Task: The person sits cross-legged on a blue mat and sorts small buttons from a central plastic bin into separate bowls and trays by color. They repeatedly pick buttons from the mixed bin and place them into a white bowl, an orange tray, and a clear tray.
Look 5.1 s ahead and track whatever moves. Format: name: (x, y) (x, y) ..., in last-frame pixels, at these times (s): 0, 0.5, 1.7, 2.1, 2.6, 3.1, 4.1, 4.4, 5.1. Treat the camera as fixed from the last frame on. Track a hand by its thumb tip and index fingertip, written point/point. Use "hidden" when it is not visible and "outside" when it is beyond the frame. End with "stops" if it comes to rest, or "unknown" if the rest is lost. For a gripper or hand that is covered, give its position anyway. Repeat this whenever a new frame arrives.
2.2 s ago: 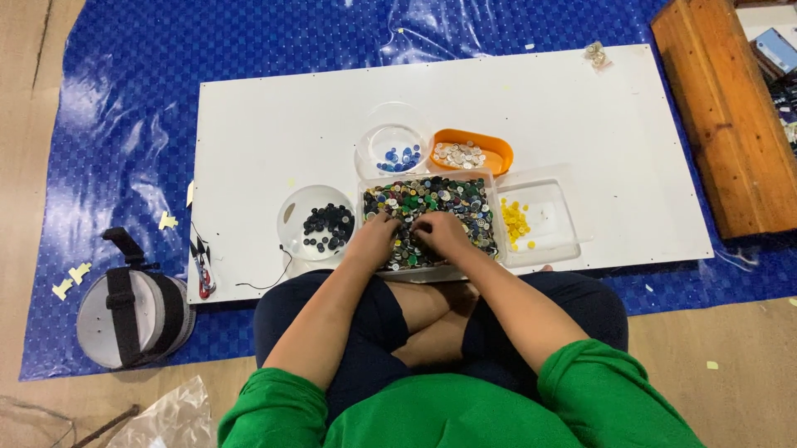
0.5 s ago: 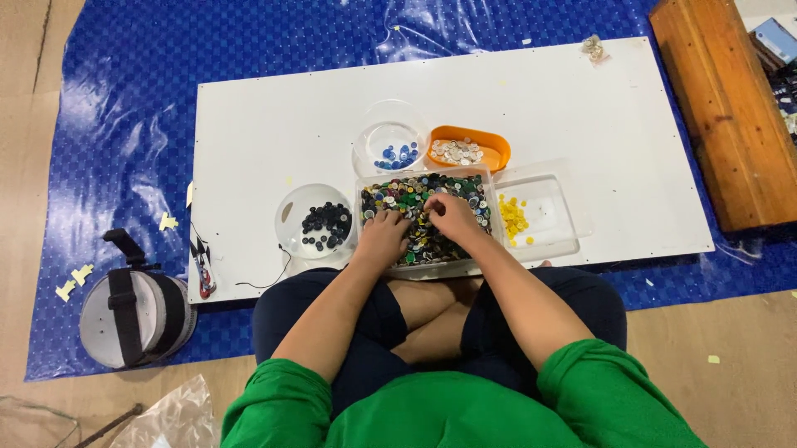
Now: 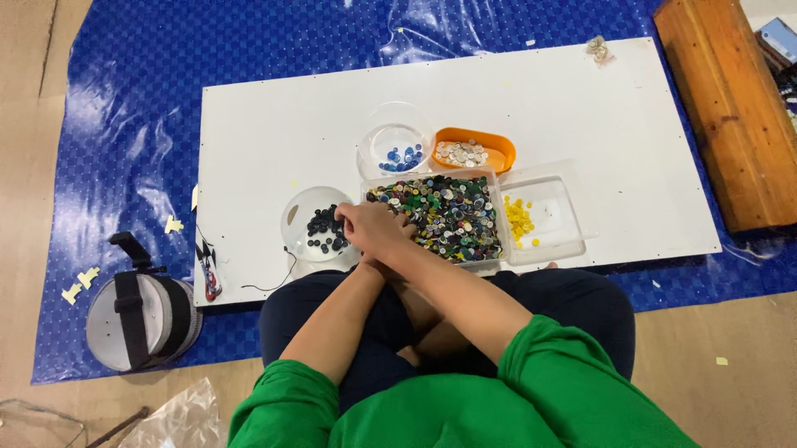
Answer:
yellow button: hidden hidden hidden hidden hidden (435, 217) (437, 210) (507, 202) hidden
left hand: (415, 244)/(408, 223) (414, 240)/(411, 223) (413, 233)/(412, 221) (336, 230)/(330, 227) (330, 230)/(328, 232) (391, 231)/(388, 230) (389, 243)/(390, 233) (387, 238)/(391, 233) (392, 231)/(384, 218)
right hand: (347, 221)/(341, 218) (383, 210)/(378, 205) (435, 234)/(423, 221) (435, 225)/(429, 228) (435, 220)/(434, 218) (436, 216)/(436, 214) (438, 213)/(436, 206) (508, 203)/(508, 202) (477, 204)/(465, 195)

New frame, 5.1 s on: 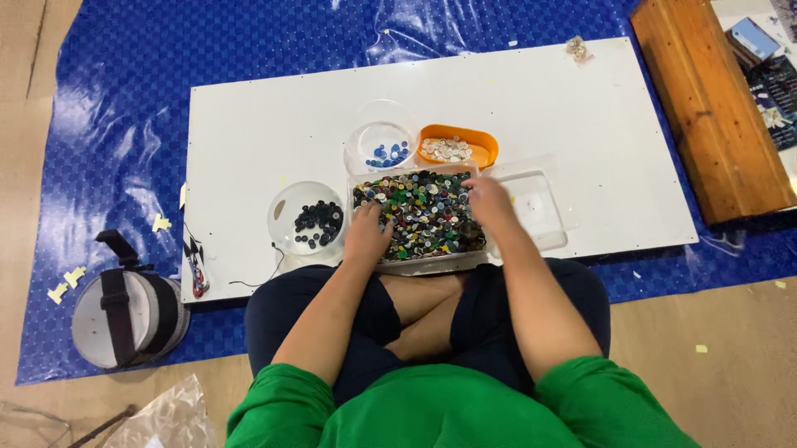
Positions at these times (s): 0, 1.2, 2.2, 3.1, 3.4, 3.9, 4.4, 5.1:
left hand: (390, 221)/(381, 209) (402, 231)/(404, 223) (402, 230)/(401, 216) (388, 222)/(390, 208) (390, 212)/(392, 202) (393, 218)/(390, 217) (307, 220)/(299, 217) (326, 224)/(316, 225)
right hand: (472, 194)/(461, 185) (426, 227)/(414, 221) (406, 222)/(399, 193) (408, 241)/(404, 233) (405, 241)/(399, 235) (408, 232)/(406, 231) (403, 249)/(390, 214) (412, 226)/(405, 221)

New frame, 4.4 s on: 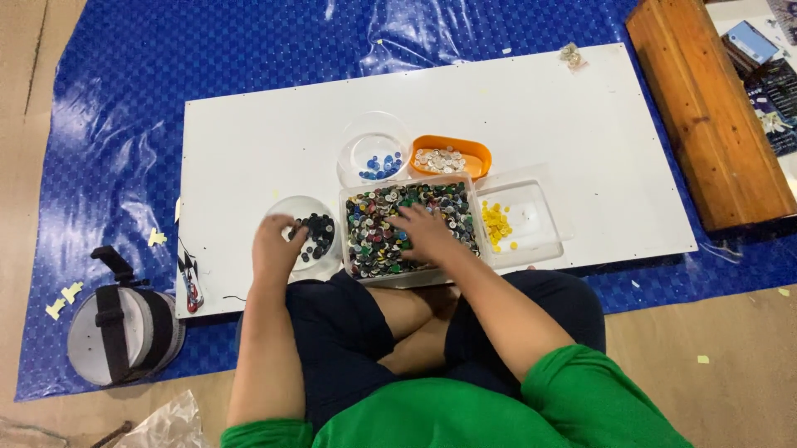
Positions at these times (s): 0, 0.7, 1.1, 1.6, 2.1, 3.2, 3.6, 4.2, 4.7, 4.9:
left hand: (305, 231)/(297, 228) (325, 234)/(315, 235) (324, 235)/(314, 236) (325, 235)/(316, 236) (338, 222)/(331, 214) (402, 250)/(402, 235) (397, 252)/(396, 224) (402, 248)/(401, 242) (401, 264)/(402, 252) (401, 262)/(401, 249)
right hand: (402, 259)/(389, 223) (411, 235)/(405, 230) (426, 215)/(418, 214) (429, 206)/(420, 208) (425, 226)/(409, 217) (427, 229)/(420, 227) (413, 233)/(400, 220) (426, 227)/(410, 215) (428, 216)/(413, 211) (428, 217)/(414, 211)

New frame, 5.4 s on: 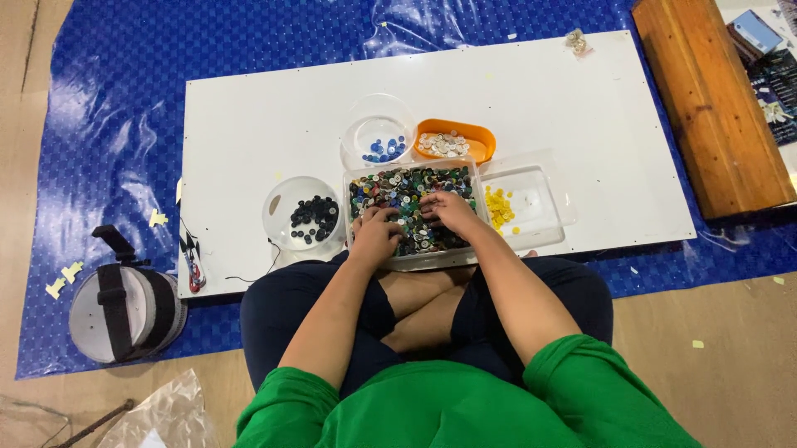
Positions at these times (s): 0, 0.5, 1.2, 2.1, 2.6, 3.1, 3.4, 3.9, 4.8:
black button: hidden hidden hidden (403, 235) (322, 206) hidden hidden hidden hidden
left hand: (399, 239)/(401, 236) (396, 251)/(402, 246) (404, 242)/(403, 238) (402, 237)/(398, 237) (329, 203)/(325, 205) (379, 222)/(379, 211) (384, 219)/(383, 216) (315, 196)/(313, 190) (320, 201)/(320, 203)
right hand: (434, 207)/(420, 201) (434, 206)/(420, 201) (437, 206)/(422, 201) (439, 196)/(427, 194) (434, 215)/(444, 194) (435, 217)/(441, 194) (435, 216)/(441, 194) (411, 227)/(419, 195) (386, 252)/(371, 247)

